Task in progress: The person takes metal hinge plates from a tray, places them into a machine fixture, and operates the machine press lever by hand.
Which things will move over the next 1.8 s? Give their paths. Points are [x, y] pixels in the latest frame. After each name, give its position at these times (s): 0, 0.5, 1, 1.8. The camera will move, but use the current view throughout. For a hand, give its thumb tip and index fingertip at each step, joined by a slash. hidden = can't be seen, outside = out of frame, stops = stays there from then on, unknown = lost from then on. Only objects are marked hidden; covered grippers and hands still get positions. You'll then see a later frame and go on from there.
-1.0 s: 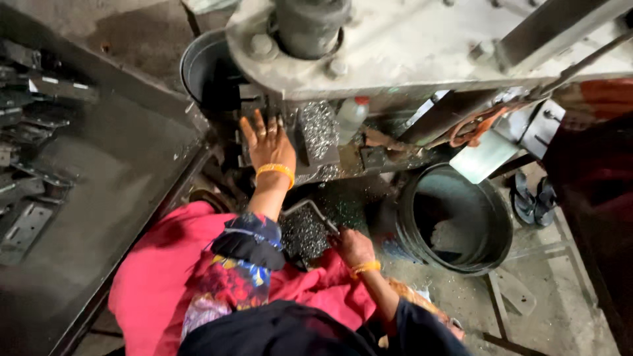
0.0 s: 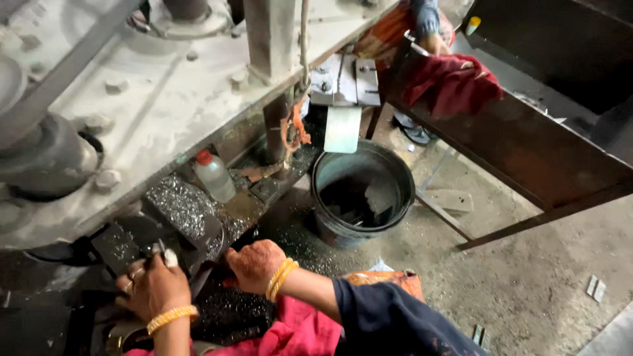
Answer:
bent metal press lever: [222, 256] [235, 230] [251, 276] [241, 273]
left hand: [177, 257]/[166, 256] [211, 219]/[187, 207] [190, 254]/[166, 245] [180, 253]/[162, 241]
right hand: [226, 284]/[239, 258] [243, 248]/[260, 233] [277, 292]/[286, 282] [266, 288]/[276, 278]

